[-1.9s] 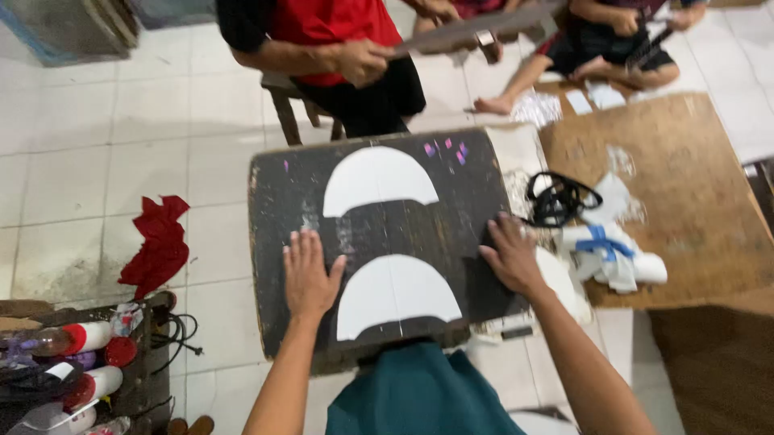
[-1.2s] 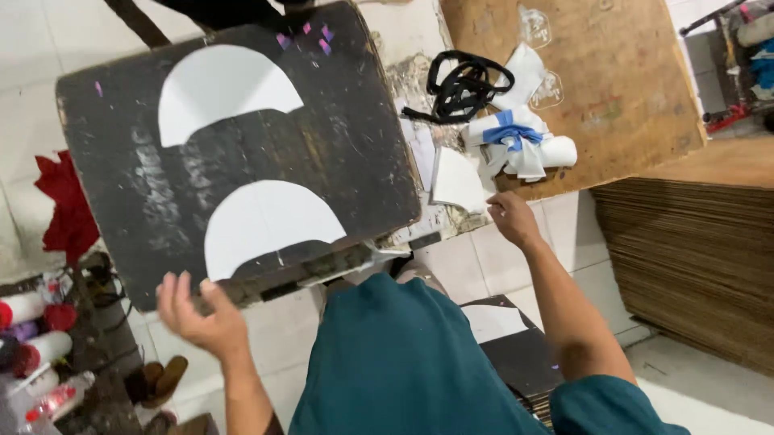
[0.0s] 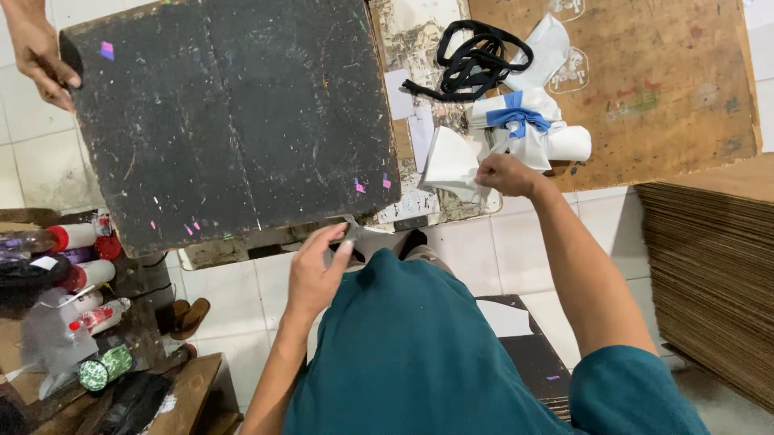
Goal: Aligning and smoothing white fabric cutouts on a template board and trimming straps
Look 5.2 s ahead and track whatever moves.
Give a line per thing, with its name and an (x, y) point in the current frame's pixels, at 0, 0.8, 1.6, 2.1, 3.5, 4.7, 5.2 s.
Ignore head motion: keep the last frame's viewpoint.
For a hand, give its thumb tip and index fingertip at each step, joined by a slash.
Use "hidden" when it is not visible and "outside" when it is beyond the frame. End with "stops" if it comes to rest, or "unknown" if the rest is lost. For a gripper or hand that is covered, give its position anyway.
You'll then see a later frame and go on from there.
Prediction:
white semicircular fabric cutout: (453, 163) (438, 165) (204, 240) (164, 190) (200, 115) (246, 174) (242, 172)
left hand: (347, 243)/(345, 225) (358, 259)/(356, 238) (223, 248)/(225, 244) (153, 230)/(140, 222) (144, 162)/(151, 153) (182, 220)/(189, 217) (182, 220)/(186, 219)
right hand: (475, 181)/(477, 181) (457, 145)/(443, 149) (233, 231)/(205, 222) (218, 180)/(213, 176) (271, 125)/(275, 125) (313, 196)/(311, 190) (237, 233)/(227, 194)

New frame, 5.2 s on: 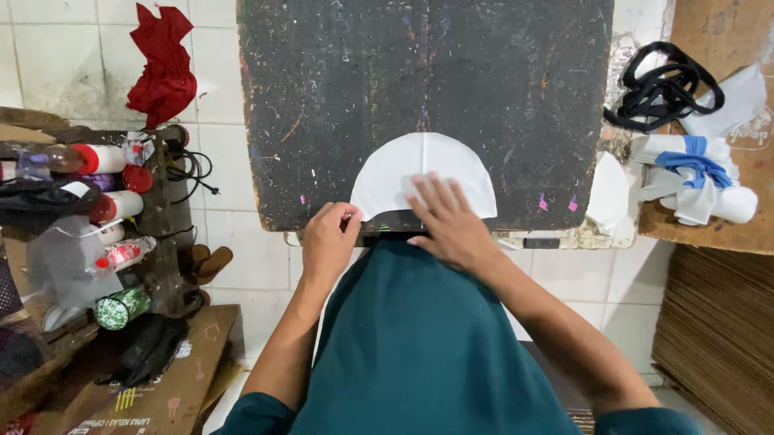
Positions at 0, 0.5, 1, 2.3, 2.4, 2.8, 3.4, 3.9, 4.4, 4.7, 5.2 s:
white semicircular fabric cutout: (608, 190) (608, 190) (608, 190) (608, 190) (608, 190) (610, 195) (701, 239) (599, 305) (472, 266) (473, 216) (457, 56)
left hand: (356, 216)/(356, 214) (383, 221)/(374, 202) (433, 254)/(417, 189) (466, 251)/(435, 198) (466, 257)/(430, 204) (490, 277)/(460, 240) (621, 306)/(616, 262) (599, 278)/(580, 279) (473, 262)/(464, 262) (439, 237)/(429, 231) (365, 69)/(374, 57)
right hand: (407, 240)/(407, 196) (395, 236)/(399, 183) (413, 251)/(418, 191) (645, 243)/(650, 232) (629, 251)/(633, 238) (602, 229)/(613, 221) (702, 234)/(695, 226) (608, 321)/(603, 247) (489, 239)/(480, 234) (533, 183)/(517, 188) (571, 44)/(552, 54)

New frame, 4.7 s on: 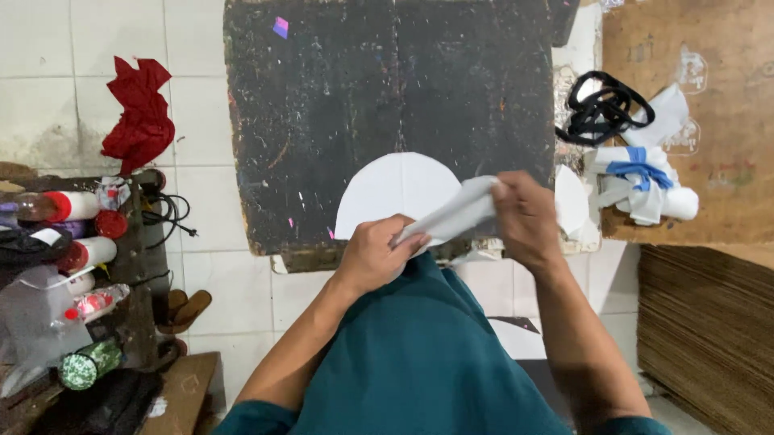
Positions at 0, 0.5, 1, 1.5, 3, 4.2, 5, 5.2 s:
white semicircular fabric cutout: (453, 215) (426, 80) (405, 18) (399, 29) (401, 29) (390, 25) (402, 47) (402, 47)
left hand: (425, 237)/(415, 234) (347, 95)/(354, 86) (341, 42)/(347, 48) (335, 59)/(337, 48) (446, 79)/outside (378, 91)/(330, 46) (420, 123)/(407, 73) (400, 151)/(394, 117)
right hand: (502, 182)/(489, 189) (517, 67)/(504, 77) (468, 42)/(467, 44) (468, 63)/(464, 56) (470, 69)/(467, 63) (384, 40)/outside (452, 150)/(474, 109) (487, 209)/(507, 171)

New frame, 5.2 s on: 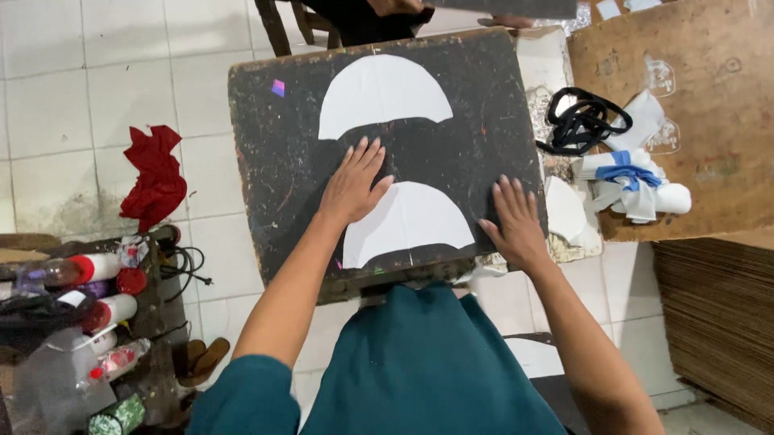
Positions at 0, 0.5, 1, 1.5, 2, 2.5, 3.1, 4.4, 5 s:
white semicircular fabric cutout: (564, 208) (564, 208) (564, 208) (553, 208) (553, 210) (580, 212) (566, 248) (402, 173) (399, 204)
left hand: (393, 181)/(384, 152) (340, 295)/(345, 291) (503, 303)/(504, 296) (504, 315)/(502, 306) (529, 313)/(526, 302) (529, 313)/(522, 300) (550, 308)/(519, 246) (347, 210)/(352, 202) (350, 243)/(352, 241)
right hand: (481, 225)/(494, 188) (603, 227)/(607, 216) (579, 240)/(574, 233) (572, 249)/(576, 242) (576, 237)/(579, 236) (598, 197)/(600, 191) (588, 260)/(585, 262) (472, 188)/(465, 188) (460, 228)/(459, 221)

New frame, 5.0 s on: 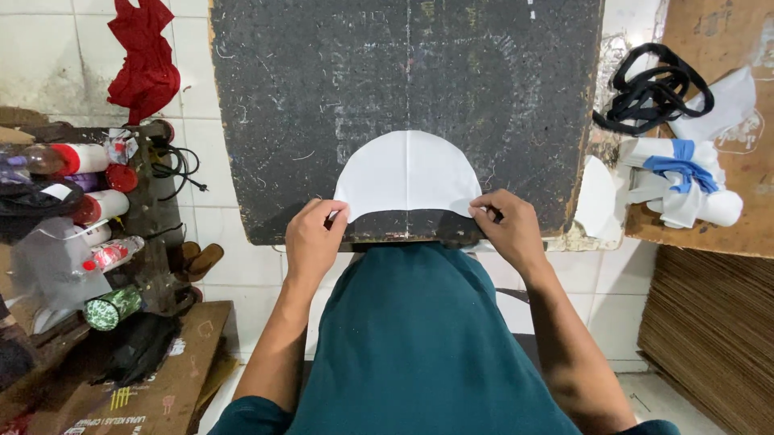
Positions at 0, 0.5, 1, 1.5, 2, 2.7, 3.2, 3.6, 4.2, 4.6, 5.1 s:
white semicircular fabric cutout: (596, 195) (596, 195) (596, 195) (596, 195) (596, 195) (596, 195) (593, 195) (603, 200) (756, 224) (570, 315) (490, 338)
left hand: (343, 212)/(344, 209) (344, 222)/(345, 223) (432, 247)/(429, 204) (380, 260)/(351, 213) (422, 226)/(400, 178) (479, 225)/(458, 178) (487, 223)/(456, 184) (493, 224)/(460, 183) (492, 244)/(462, 193) (511, 336)/(515, 267) (429, 319)/(436, 303)
right hand: (471, 213)/(471, 204) (473, 224)/(471, 215) (429, 252)/(434, 207) (377, 196)/(394, 148) (472, 270)/(500, 226) (606, 242)/(607, 234) (595, 237)/(603, 229) (618, 209)/(620, 209) (762, 210)/(763, 204) (597, 304)/(579, 301) (560, 331)/(551, 314)

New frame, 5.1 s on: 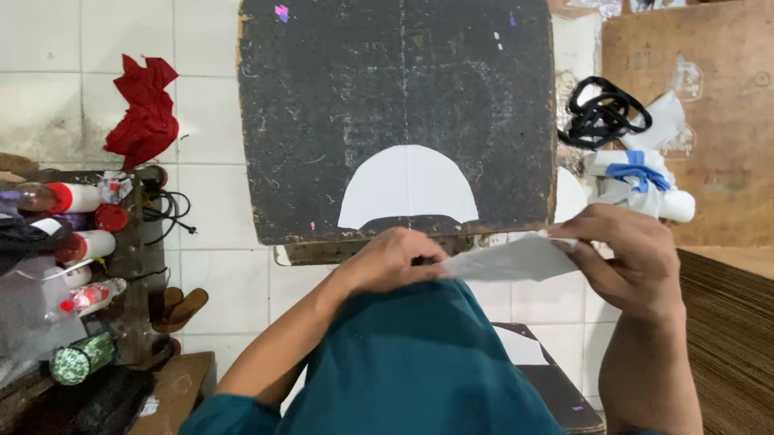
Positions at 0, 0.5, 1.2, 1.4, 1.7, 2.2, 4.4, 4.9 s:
white semicircular fabric cutout: (508, 259) (439, 95) (403, 19) (403, 25) (403, 27) (407, 18) hidden hidden
left hand: (447, 274)/(450, 268) (353, 103)/(356, 101) (340, 56)/(343, 51) (339, 62)/(340, 59) (339, 65)/(341, 62) (413, 58)/(408, 19) unknown
right hand: (566, 241)/(556, 228) (530, 69)/(530, 75) (470, 66)/(470, 60) (468, 76)/(469, 71) (468, 79)/(469, 74) (423, 101)/(425, 55) (624, 234)/(624, 217) (581, 233)/(578, 229)

